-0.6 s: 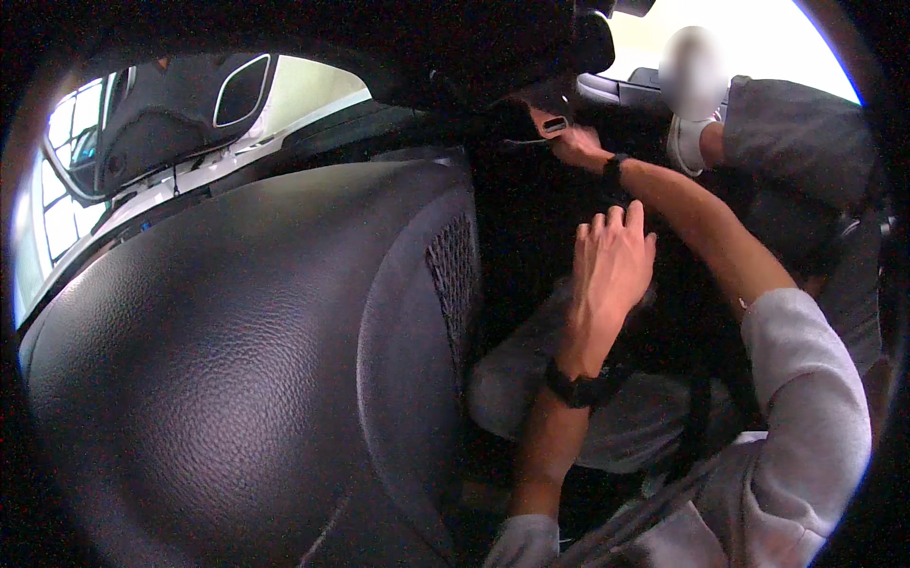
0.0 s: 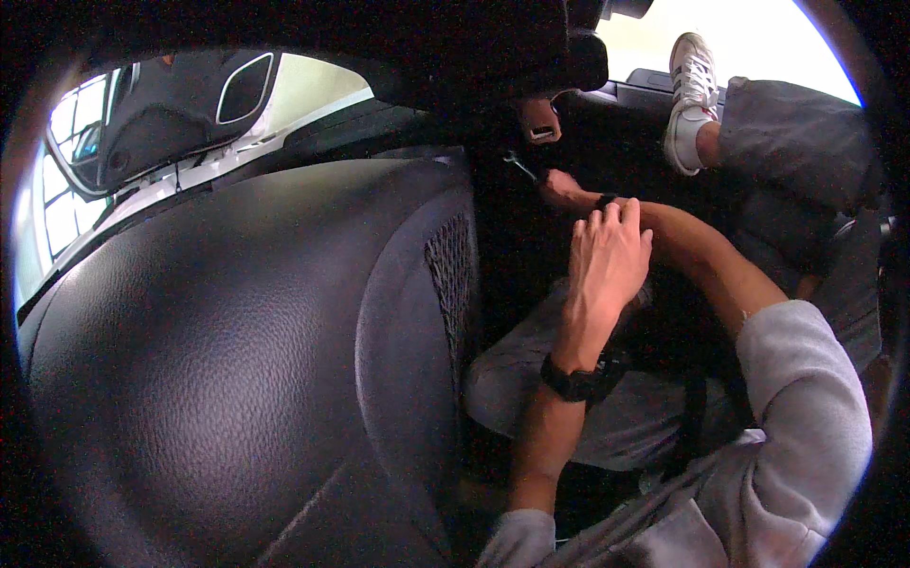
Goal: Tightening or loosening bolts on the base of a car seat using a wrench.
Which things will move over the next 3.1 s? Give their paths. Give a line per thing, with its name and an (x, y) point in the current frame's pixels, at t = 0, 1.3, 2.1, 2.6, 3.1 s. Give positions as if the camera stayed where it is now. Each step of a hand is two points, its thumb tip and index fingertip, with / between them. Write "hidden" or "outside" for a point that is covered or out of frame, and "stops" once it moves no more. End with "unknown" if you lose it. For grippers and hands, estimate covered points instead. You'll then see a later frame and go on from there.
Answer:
silver metal wrench: (526, 170) (526, 175) (506, 163) (534, 154) (525, 170)
left hand: (647, 233)/(631, 206) (647, 238)/(631, 206) (620, 233)/(601, 194) (648, 239)/(632, 205) (645, 232)/(634, 201)
right hand: (545, 187)/(547, 188) (545, 191)/(546, 190) (524, 180)/(528, 181) (554, 167)/(557, 165) (537, 187)/(538, 190)

